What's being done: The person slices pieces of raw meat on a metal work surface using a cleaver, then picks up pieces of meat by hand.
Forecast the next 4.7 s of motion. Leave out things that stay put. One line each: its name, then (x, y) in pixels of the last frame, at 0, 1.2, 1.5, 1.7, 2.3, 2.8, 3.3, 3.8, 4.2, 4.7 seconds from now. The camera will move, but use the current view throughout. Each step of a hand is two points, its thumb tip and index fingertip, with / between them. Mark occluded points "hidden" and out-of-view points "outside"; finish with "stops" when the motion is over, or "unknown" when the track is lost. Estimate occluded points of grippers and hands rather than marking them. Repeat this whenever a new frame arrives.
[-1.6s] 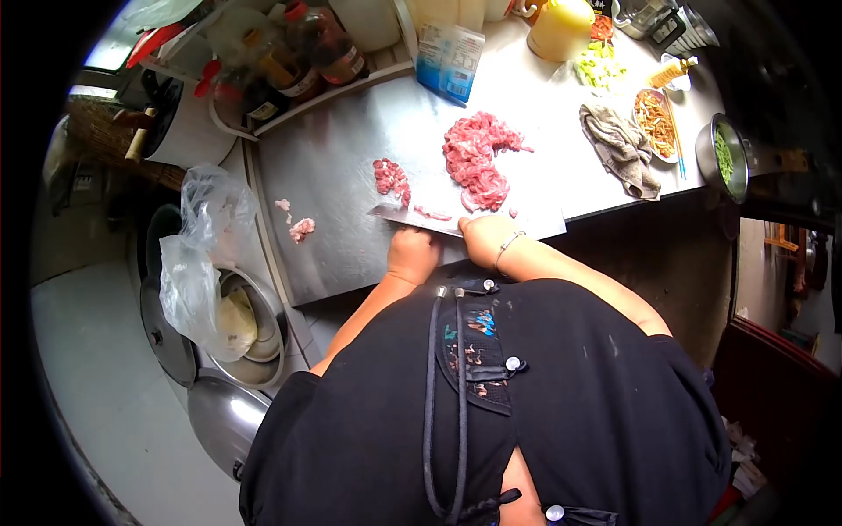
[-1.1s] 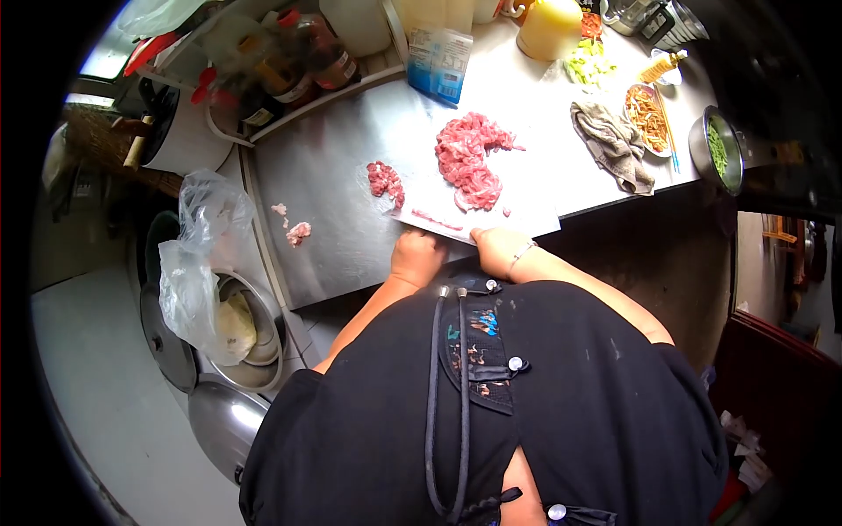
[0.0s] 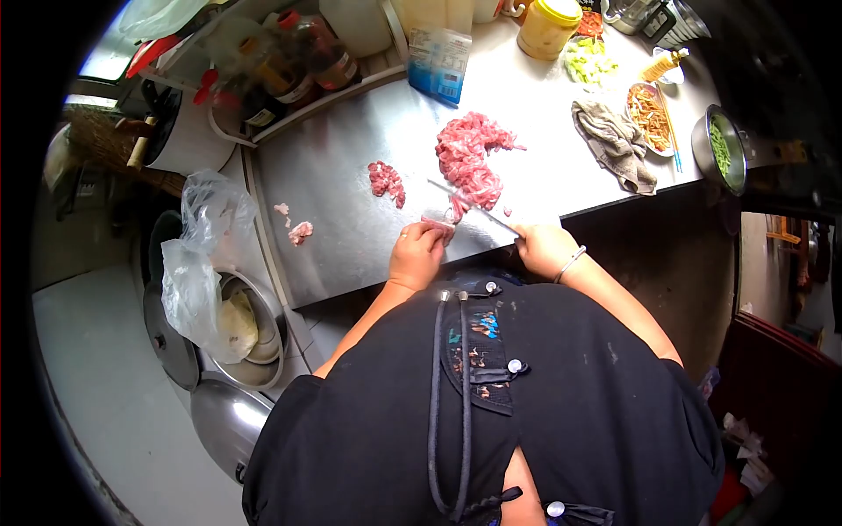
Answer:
steel cleaver: (479, 209) (485, 225) (482, 221) (485, 222) (482, 221) (470, 210) (444, 178) (451, 211) (456, 239) (452, 235)
strip of raw meat: (439, 224) (454, 222) (456, 223) (458, 221) (459, 222) (458, 224) (457, 225) (441, 233) hidden hidden
left hand: (440, 239)/(441, 234) (453, 239)/(453, 229) (453, 240)/(455, 228) (455, 236)/(456, 222) (456, 238)/(459, 223) (456, 238)/(458, 224) (454, 242)/(456, 228) (438, 244)/(436, 235) stops
right hand: (521, 240)/(510, 230) (512, 264)/(511, 263) (507, 261)/(508, 258) (507, 264)/(509, 264) (504, 264)/(506, 261) (492, 252)/(497, 249) (469, 217)/(474, 212) (489, 246)/(484, 237) (503, 266)/(492, 252) (498, 264)/(490, 252)

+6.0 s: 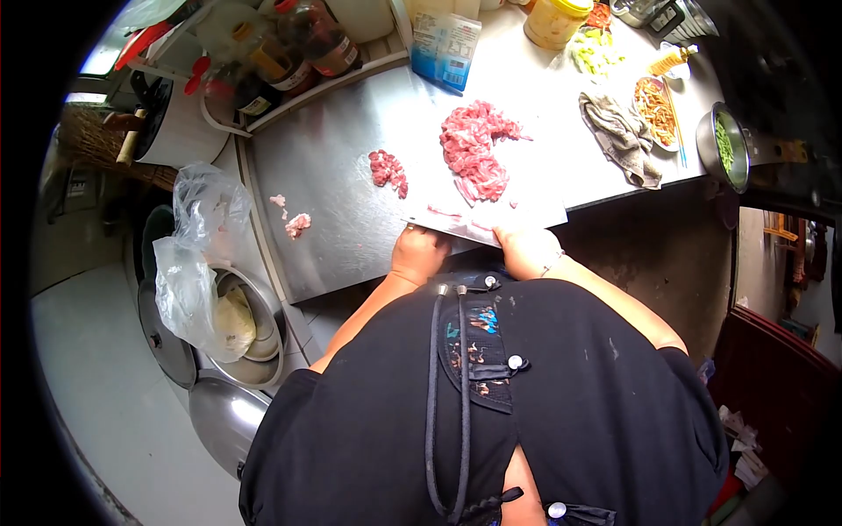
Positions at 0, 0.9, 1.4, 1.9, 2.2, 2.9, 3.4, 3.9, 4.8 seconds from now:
steel cleaver: (460, 225) (476, 183) (473, 218) (468, 236) (471, 235) (447, 222) (464, 230) (462, 225) (479, 218)
right hand: (511, 244)/(497, 228) (510, 222)/(512, 215) (513, 252)/(510, 244) (514, 261)/(506, 251) (517, 267)/(507, 255) (494, 249)/(484, 239) (518, 255)/(503, 238) (514, 242)/(503, 223) (520, 241)/(514, 235)

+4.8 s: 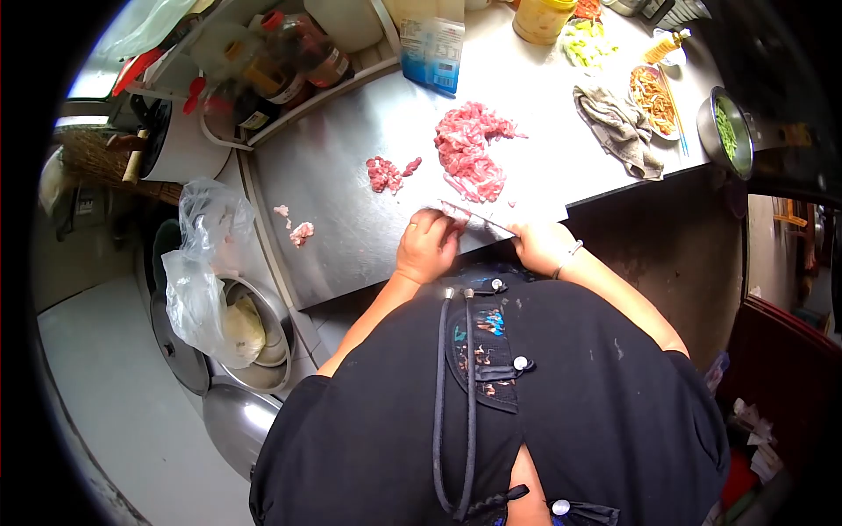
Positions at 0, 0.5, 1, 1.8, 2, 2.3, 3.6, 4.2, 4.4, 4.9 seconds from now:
steel cleaver: (476, 218) (452, 217) (457, 198) (464, 224) (466, 240) (478, 242) (580, 209) (542, 213) (531, 214) (529, 223)
small chunk of raw meat: hidden hidden hidden hidden hidden hidden (438, 235) (436, 243) (440, 239) (421, 206)
left hand: (450, 231)/(450, 219) (455, 241)/(458, 219) (454, 237)/(459, 225) (363, 219)/(364, 207) (420, 206)/(418, 190) (487, 205)/(486, 183) (452, 190)/(457, 176) (428, 234)/(428, 217) (442, 236)/(433, 225) (421, 202)/(418, 193)
right hand: (518, 240)/(512, 234) (507, 235)/(497, 219) (507, 229)/(501, 224) (517, 243)/(501, 216) (523, 248)/(501, 201) (527, 242)/(506, 193) (590, 260)/(597, 241) (558, 261)/(564, 241) (552, 262)/(556, 240) (547, 266)/(550, 246)

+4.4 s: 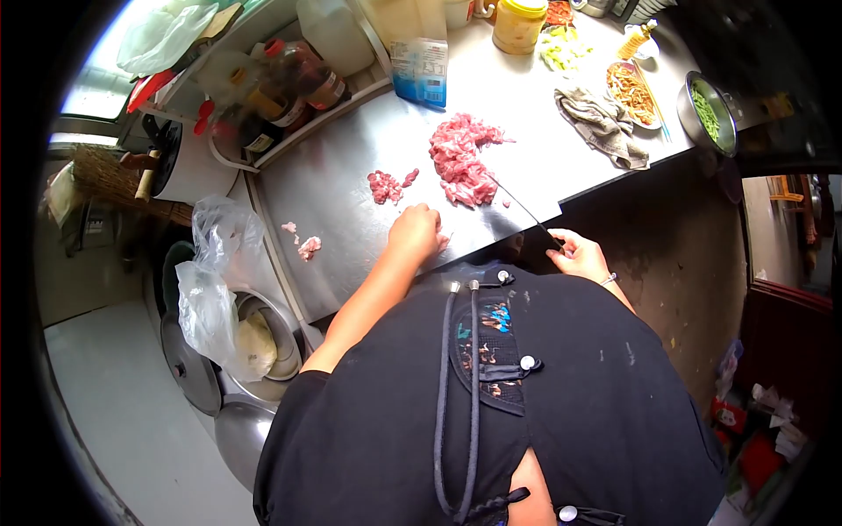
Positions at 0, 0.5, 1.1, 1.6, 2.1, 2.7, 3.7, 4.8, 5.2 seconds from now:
steel cleaver: (525, 210) (524, 220) (499, 233) (465, 248) (448, 252) (430, 249) (421, 220) (425, 235) (435, 234)
small chunk of raw meat: (441, 242) (421, 211) (410, 237) (428, 248) (421, 236) (417, 229) (411, 217) (421, 223) (416, 222)
left hand: (443, 239)/(434, 230) (420, 208)/(417, 200) (405, 244)/(401, 238) (429, 256)/(426, 247) (435, 269)/(432, 250) (443, 263)/(436, 235) (445, 268)/(422, 237) (425, 238)/(419, 234) (411, 242)/(403, 243)
right hand: (549, 254)/(551, 233) (545, 259)/(546, 240) (536, 265)/(532, 247) (505, 266)/(497, 250) (499, 266)/(486, 249) (480, 247)/(462, 232) (462, 232)/(460, 224) (476, 242)/(469, 234) (489, 243)/(481, 233)

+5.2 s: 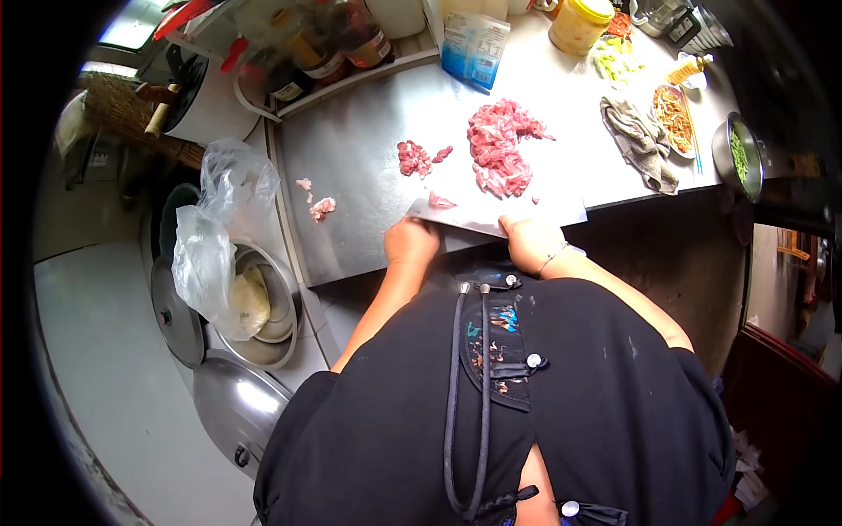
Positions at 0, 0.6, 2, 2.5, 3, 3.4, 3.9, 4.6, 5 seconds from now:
steel cleaver: (460, 217) (469, 206) (473, 194) (463, 196) (468, 203) stops
small chunk of raw meat: (441, 201) (440, 209) (455, 211) (457, 203) (459, 193) stops
pale scrap of meat fat: hidden hidden hidden hidden (390, 217) (317, 210) (315, 217) (317, 209) (347, 212)
left hand: (432, 221)/(423, 220) (453, 208)/(434, 204) (443, 214)/(440, 200) (461, 210)/(453, 203) (385, 208)/(382, 208) (317, 212)/(313, 207) (321, 217)/(315, 218) (323, 213)/(318, 215) (343, 224)/(346, 219)
right hand: (514, 236)/(507, 224) (503, 237)/(510, 236) (500, 229)/(510, 228) (499, 228)/(499, 225) (515, 232)/(509, 227) (512, 226)/(513, 223) stops

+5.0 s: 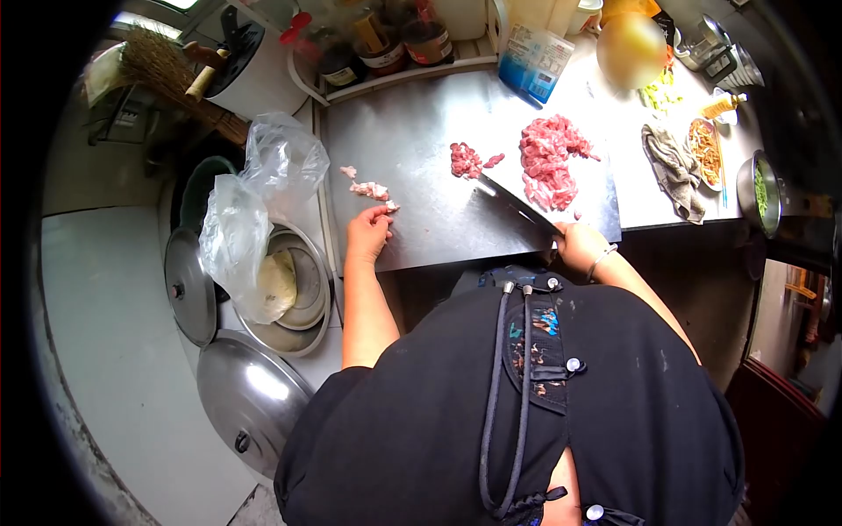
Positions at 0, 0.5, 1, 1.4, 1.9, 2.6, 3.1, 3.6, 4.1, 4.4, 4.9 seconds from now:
steel cleaver: (521, 208) (526, 209) (553, 214) (563, 216) (536, 217) (504, 198) (520, 212) (510, 203) (548, 219) (529, 218) (503, 202)
left hand: (386, 217)/(389, 212) (361, 216)/(357, 208) (479, 191)/(481, 179) (498, 216)/(504, 211) (503, 213)/(503, 207) stops
right hand: (555, 238)/(556, 235) (558, 241)/(557, 237) (580, 250)/(574, 239) (587, 257)/(584, 249) (567, 250)/(562, 241) (546, 231)/(540, 228) (565, 246)/(555, 234) (558, 237)/(550, 230) (584, 254)/(577, 248) (571, 256)/(564, 249) (548, 237)/(541, 232)

